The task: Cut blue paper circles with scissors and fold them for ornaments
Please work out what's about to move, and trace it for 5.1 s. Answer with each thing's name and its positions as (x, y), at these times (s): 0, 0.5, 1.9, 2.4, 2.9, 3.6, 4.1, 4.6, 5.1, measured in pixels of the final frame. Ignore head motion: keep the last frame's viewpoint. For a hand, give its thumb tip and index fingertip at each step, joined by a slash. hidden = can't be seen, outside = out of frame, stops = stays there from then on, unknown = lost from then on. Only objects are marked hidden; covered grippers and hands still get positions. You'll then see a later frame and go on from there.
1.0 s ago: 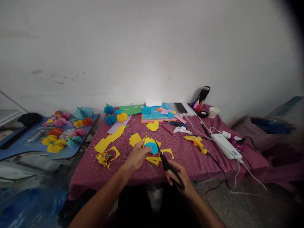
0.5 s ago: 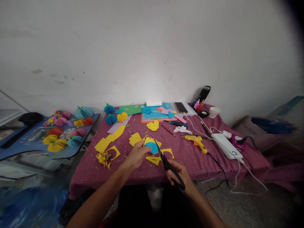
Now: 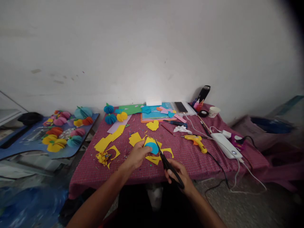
blue paper circle stacked with yellow paper: (152, 148) (152, 148) (153, 150) (153, 150) (153, 150) (154, 151) (154, 153) stops
left hand: (152, 149)/(153, 146) (153, 150)/(154, 147) (155, 151)/(156, 149) (155, 151)/(156, 149) (154, 151)/(156, 149) (154, 154)/(156, 151) (154, 155)/(157, 152) (154, 155)/(156, 153) (154, 156)/(154, 153)
right hand: (168, 170)/(162, 162) (167, 170)/(163, 163) (170, 171)/(164, 164) (170, 170)/(165, 164) (170, 170)/(165, 165) (170, 171)/(164, 163) (171, 173)/(164, 164) stops

